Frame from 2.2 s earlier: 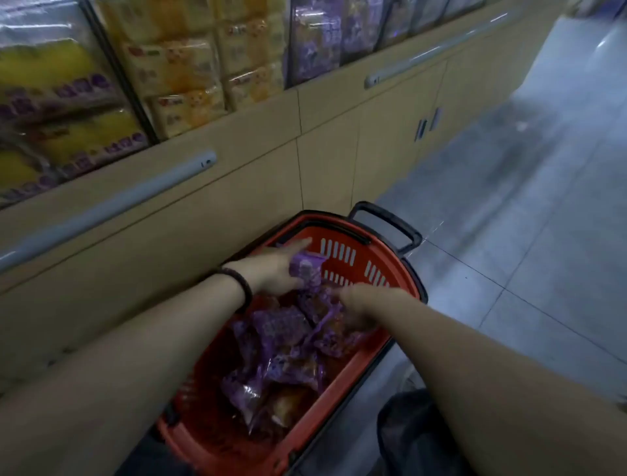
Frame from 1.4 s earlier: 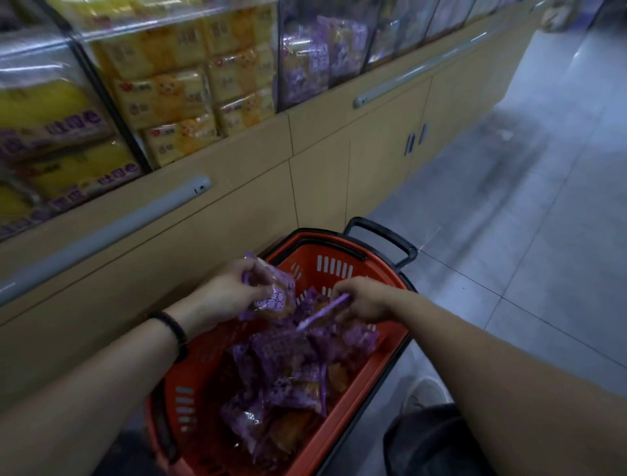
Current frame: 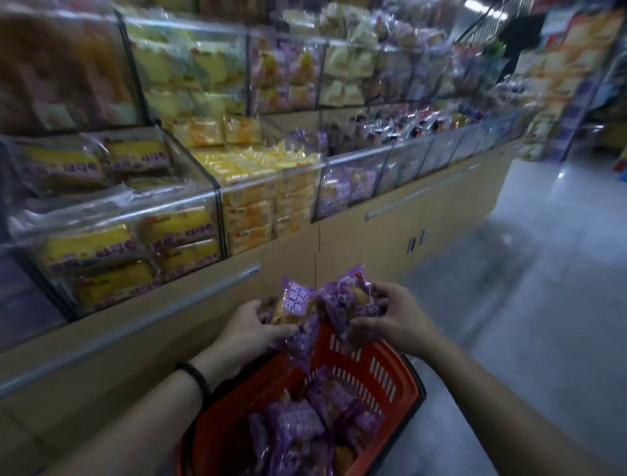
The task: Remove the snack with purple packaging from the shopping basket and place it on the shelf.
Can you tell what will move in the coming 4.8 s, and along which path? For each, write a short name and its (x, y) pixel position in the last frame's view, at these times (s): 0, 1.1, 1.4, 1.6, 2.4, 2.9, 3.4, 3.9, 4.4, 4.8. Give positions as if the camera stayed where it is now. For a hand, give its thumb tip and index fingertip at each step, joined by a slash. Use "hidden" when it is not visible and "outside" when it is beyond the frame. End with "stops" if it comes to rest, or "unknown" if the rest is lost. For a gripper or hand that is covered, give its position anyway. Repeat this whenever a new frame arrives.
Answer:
purple snack packet: (296, 314) (259, 112) (256, 115) (262, 117) (295, 103) (302, 129) (307, 150) (307, 150) (307, 150) hidden
purple snack packet: (350, 302) (324, 124) (311, 145) (315, 149) (323, 151) (323, 151) (323, 151) (323, 151) (323, 151) hidden
left hand: (298, 339)/(282, 308) (257, 114)/(250, 87) (256, 115)/(249, 92) (261, 116)/(253, 95) (282, 111)/(263, 82) (275, 138)/(276, 134) (282, 135)/(281, 128) (307, 170)/(306, 162) (313, 345)/(307, 340) (309, 394)/(304, 391)
right hand: (348, 324)/(357, 301) (338, 119)/(334, 117) (320, 141)/(316, 135) (321, 144)/(314, 138) (297, 88)/(285, 76) (290, 137)/(288, 135) (312, 123)/(303, 112) (318, 144)/(320, 145) (336, 316)/(341, 315) (347, 382)/(359, 374)

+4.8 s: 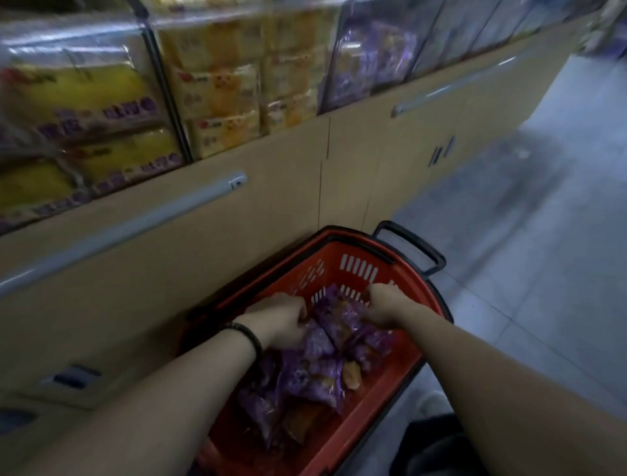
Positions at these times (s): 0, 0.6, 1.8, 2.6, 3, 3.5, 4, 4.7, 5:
purple snack packet: (312, 342) (311, 340) (312, 278) (323, 136) outside outside outside outside outside
purple snack packet: (338, 316) (338, 314) (384, 264) (457, 118) outside outside outside stops
left hand: (311, 329)/(304, 322) (307, 360)/(290, 310) (325, 275)/(315, 288) (324, 142)/(295, 125) outside outside outside outside outside
right hand: (355, 313)/(368, 303) (341, 331)/(356, 323) (398, 260)/(399, 256) (452, 127)/(456, 98) outside outside outside outside outside

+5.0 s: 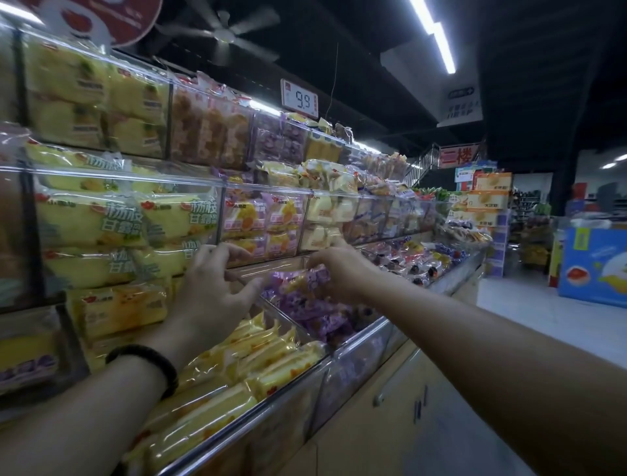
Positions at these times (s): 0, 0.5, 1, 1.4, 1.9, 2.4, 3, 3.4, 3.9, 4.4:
purple snack packet: (299, 287) (279, 296) (298, 302) (298, 302) (298, 302) hidden hidden hidden hidden hidden
left hand: (262, 277)/(251, 257) (264, 286)/(258, 269) (278, 269)/(281, 260) outside outside outside outside outside outside outside
right hand: (326, 291)/(305, 268) (303, 313)/(279, 305) (352, 288)/(345, 276) (384, 475)/(382, 449) outside outside outside outside outside outside

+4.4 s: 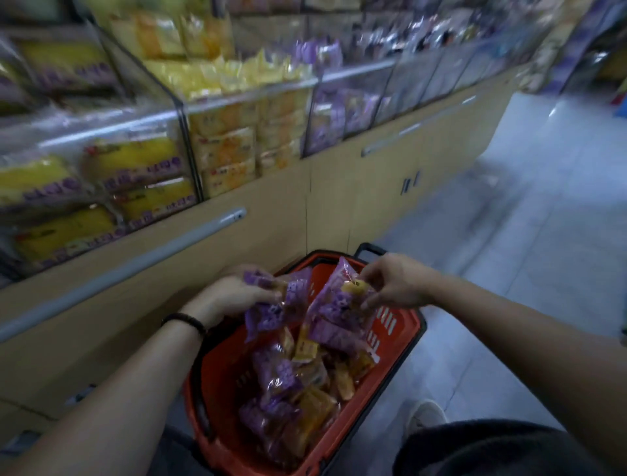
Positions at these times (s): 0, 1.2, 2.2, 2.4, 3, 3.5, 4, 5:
purple snack packet: (277, 300) outside outside (305, 1) (305, 62) (308, 62) (308, 62) hidden
purple snack packet: (338, 297) (338, 30) (330, 67) (330, 67) (330, 67) (330, 67) (330, 67) hidden
purple snack packet: (338, 337) (338, 337) (338, 337) (338, 337) (338, 337) (338, 337) (338, 337) (326, 331)
left hand: (279, 303)/(272, 292) (253, 4)/outside (273, 5)/outside outside (270, 40)/(274, 38) (302, 16)/(305, 10) (306, 270)/(300, 272) (266, 352)/(270, 335)
right hand: (360, 309)/(363, 295) (346, 29)/(336, 14) outside outside (305, 72)/(291, 50) (356, 31)/(357, 30) (326, 243)/(332, 240) (335, 337)/(337, 313)

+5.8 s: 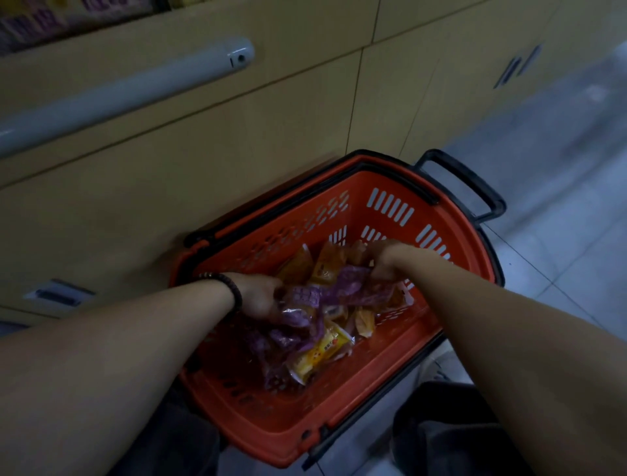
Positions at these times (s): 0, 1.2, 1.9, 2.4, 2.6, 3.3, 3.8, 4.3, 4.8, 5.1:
purple snack packet: (299, 306) (289, 303) (310, 266) outside hidden hidden outside hidden outside outside
purple snack packet: (353, 287) (322, 291) (371, 243) outside hidden outside outside outside stops
left hand: (296, 324)/(281, 303) (312, 310)/(284, 273) (288, 290)/(313, 244) (436, 21)/outside unknown
right hand: (366, 287)/(358, 266) (329, 304)/(331, 273) (380, 264)/(378, 217) outside unknown

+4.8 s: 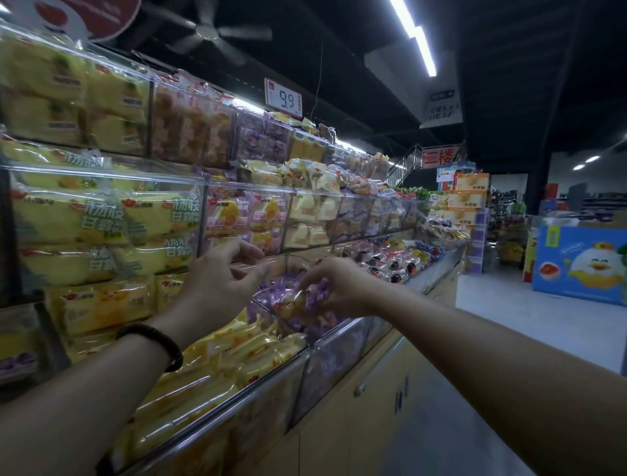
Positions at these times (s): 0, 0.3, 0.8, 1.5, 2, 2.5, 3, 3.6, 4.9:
purple snack packet: (299, 297) (299, 308) (304, 309) (304, 309) (304, 309) (304, 309) (304, 309) (304, 309) hidden
purple snack packet: outside outside outside outside outside outside outside outside (240, 250)
left hand: (268, 265)/(262, 258) (273, 273)/(268, 269) (292, 295)/(292, 290) outside outside outside outside outside (211, 346)/(211, 346)
right hand: (312, 306)/(299, 289) (311, 327)/(295, 307) (352, 335)/(348, 327) outside outside outside outside outside (234, 253)/(249, 235)

